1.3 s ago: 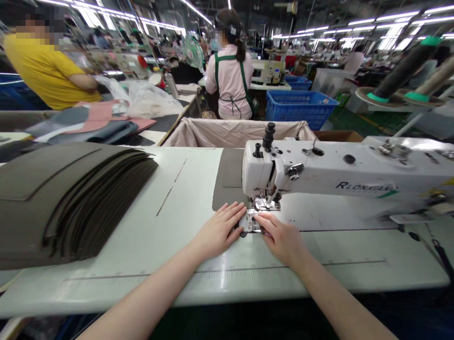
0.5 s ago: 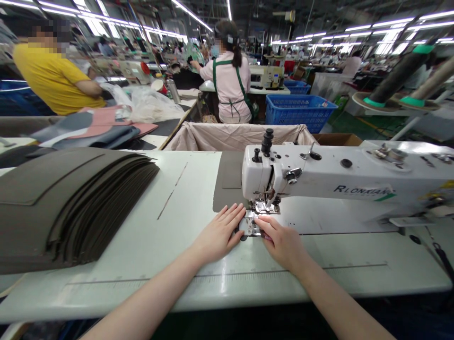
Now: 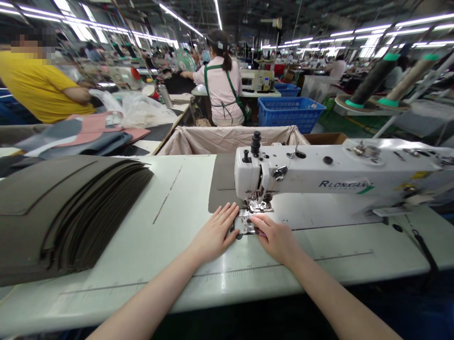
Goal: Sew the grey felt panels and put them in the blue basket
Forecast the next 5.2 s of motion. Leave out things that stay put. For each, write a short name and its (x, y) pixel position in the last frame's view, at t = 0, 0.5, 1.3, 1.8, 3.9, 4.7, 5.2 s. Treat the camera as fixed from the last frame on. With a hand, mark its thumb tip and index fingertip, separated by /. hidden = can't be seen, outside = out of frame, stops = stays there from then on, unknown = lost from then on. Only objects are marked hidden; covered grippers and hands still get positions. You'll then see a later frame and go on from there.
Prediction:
grey felt panel: (225, 184) (206, 222) (212, 274) (216, 279) hidden hidden (46, 194)
small thread snips: hidden hidden (313, 267) (299, 314) outside outside (363, 284)
left hand: (239, 231)/(241, 209) (211, 218)/(203, 205) (253, 294)/(261, 271) (279, 303)/(280, 299) unknown
right hand: (261, 233)/(250, 219) (262, 233)/(252, 221) (315, 275)/(303, 271) (298, 321)/(298, 320) outside outside (340, 294)/(331, 290)

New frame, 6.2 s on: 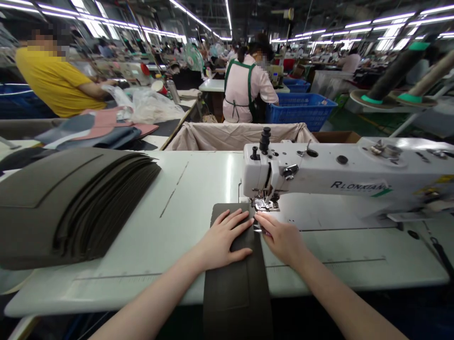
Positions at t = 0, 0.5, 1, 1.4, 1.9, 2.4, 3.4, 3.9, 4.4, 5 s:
grey felt panel: (236, 272) (236, 269) (236, 269) (235, 265) (235, 243) (233, 224) (231, 192) (230, 180) stops
left hand: (250, 252)/(255, 221) (249, 252)/(253, 218) (249, 250)/(253, 217) (247, 247)/(253, 229) (246, 251)/(252, 227) (245, 241)/(254, 228) (244, 233)/(251, 220) (246, 227)/(249, 206) (246, 227)/(249, 204) (244, 220)/(242, 197)

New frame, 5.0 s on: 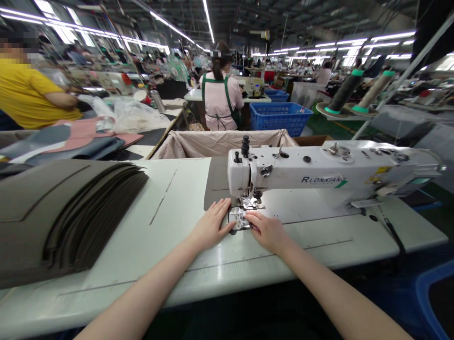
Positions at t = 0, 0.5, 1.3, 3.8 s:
grey felt panel: (219, 184) (179, 265) (218, 263) outside
small thread snips: hidden hidden (287, 294) (301, 272)
left hand: (233, 219)/(230, 199) (159, 274)/(178, 249) (222, 271)/(226, 247) (9, 261)/(31, 233)
right hand: (254, 228)/(244, 217) (255, 224)/(248, 218) (286, 304)/(285, 309) (295, 277)/(285, 274)

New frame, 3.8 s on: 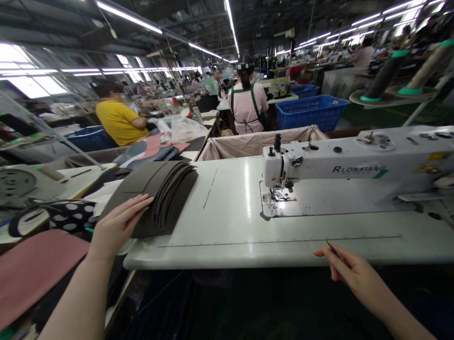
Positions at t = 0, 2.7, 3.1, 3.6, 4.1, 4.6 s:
grey felt panel: (138, 192) (151, 181) stops
grey felt panel: hidden (249, 252) (251, 246) (255, 243) (265, 239) (265, 239)
small thread snips: (333, 250) hidden (260, 287) hidden hidden hidden
left hand: (148, 212)/(154, 200) (241, 219)/(251, 219) (230, 227)/(223, 208) (259, 229)/(260, 211) (270, 230)/(270, 205) (269, 229)/(270, 204)
right hand: (326, 252)/(317, 252) (294, 326)/(283, 319) (263, 291)/(255, 287) (286, 216)/(276, 203) stops

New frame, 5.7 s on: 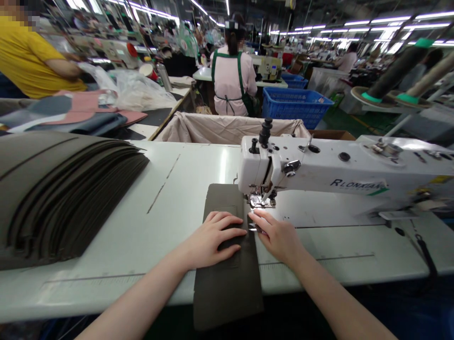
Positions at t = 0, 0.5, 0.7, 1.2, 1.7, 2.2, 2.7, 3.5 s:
grey felt panel: (227, 244) (227, 224) (226, 215) (226, 196) (225, 183) (224, 175) (224, 175) (191, 209)
left hand: (238, 246)/(249, 235) (238, 244)/(249, 233) (238, 242)/(249, 233) (237, 241)/(248, 229) (238, 233)/(246, 215) (238, 222)/(244, 202) (237, 221)/(241, 196) (192, 221)/(195, 206)

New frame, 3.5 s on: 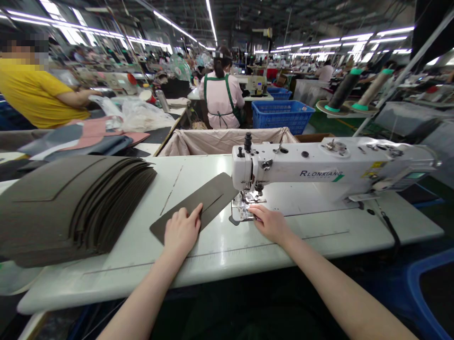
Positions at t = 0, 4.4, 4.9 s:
right hand: (258, 219)/(248, 210) outside outside

